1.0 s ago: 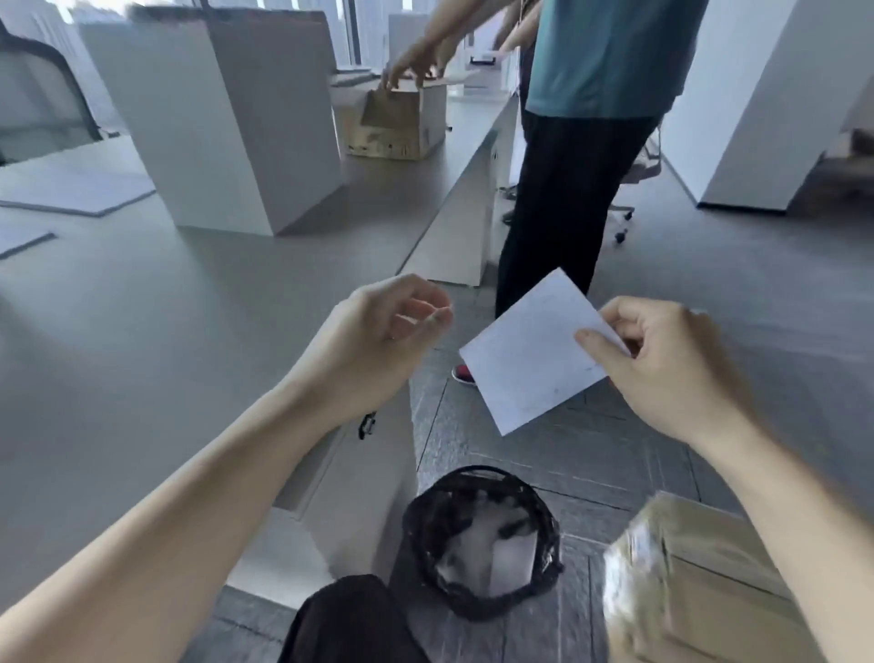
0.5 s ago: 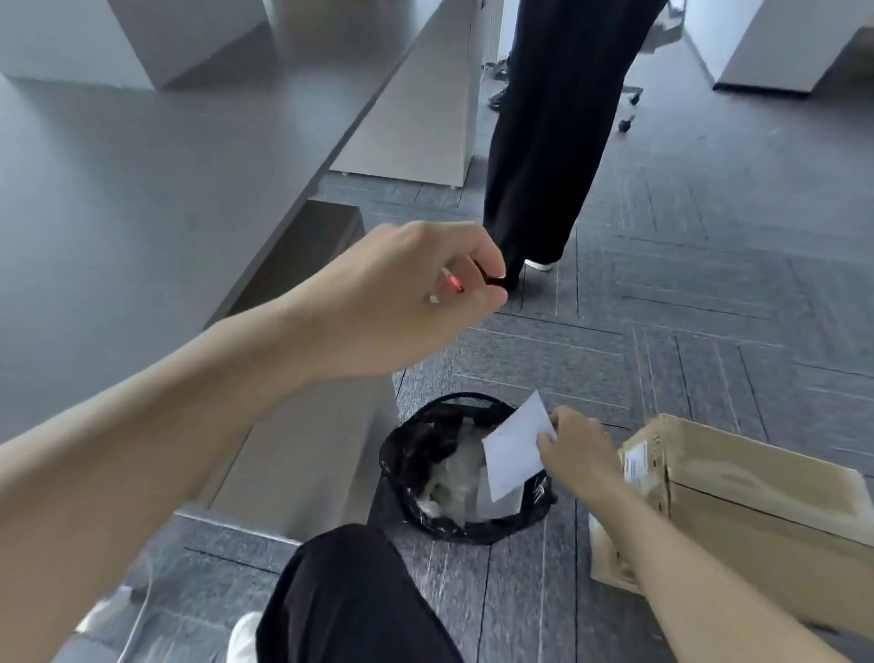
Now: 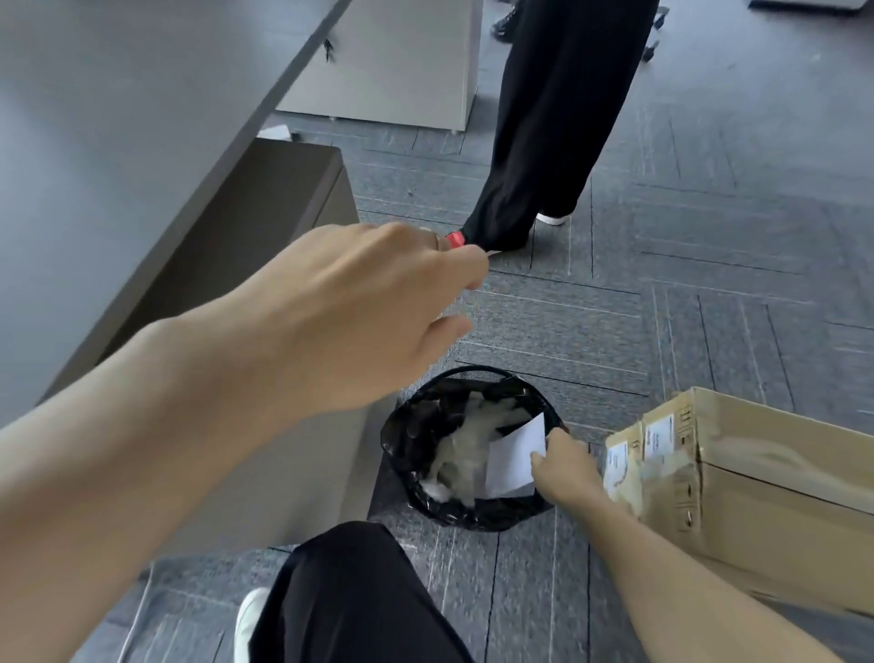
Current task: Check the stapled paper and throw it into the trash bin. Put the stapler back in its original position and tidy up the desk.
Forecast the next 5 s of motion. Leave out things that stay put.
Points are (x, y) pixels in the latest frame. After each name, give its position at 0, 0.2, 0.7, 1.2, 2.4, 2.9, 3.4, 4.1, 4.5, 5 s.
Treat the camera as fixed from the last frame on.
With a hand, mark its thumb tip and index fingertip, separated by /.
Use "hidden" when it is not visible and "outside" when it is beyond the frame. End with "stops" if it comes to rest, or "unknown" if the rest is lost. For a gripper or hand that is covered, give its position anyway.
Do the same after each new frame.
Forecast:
white stapled paper: (516, 458) (511, 457) (512, 475) (512, 475) hidden hidden hidden hidden hidden hidden
left hand: (484, 313)/(489, 273) (480, 313)/(476, 277) (472, 317)/(476, 280) (497, 144)/(488, 86) unknown
right hand: (540, 450)/(550, 457) (532, 450)/(542, 455) (526, 422)/(547, 425) (600, 231)/(606, 283) unknown

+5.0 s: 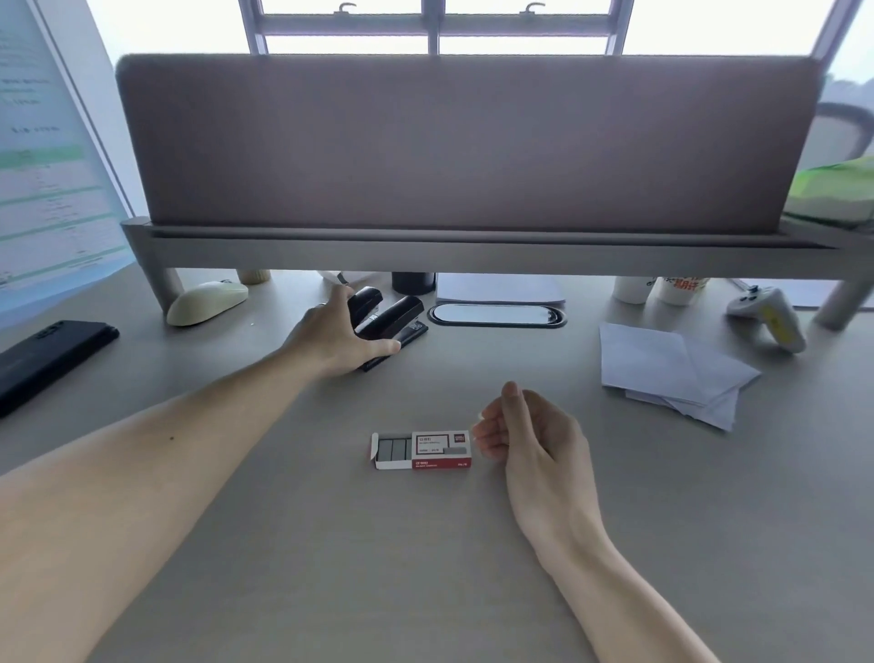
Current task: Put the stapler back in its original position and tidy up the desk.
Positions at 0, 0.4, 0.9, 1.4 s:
black stapler: (359, 308) (378, 310) (367, 321) (367, 321)
left hand: (401, 344)/(353, 293) (404, 344)/(369, 300) (390, 335)/(365, 313) (399, 456)/(395, 452)
right hand: (513, 383)/(482, 427) (510, 383)/(478, 427) (503, 392)/(486, 439) (472, 436)/(464, 443)

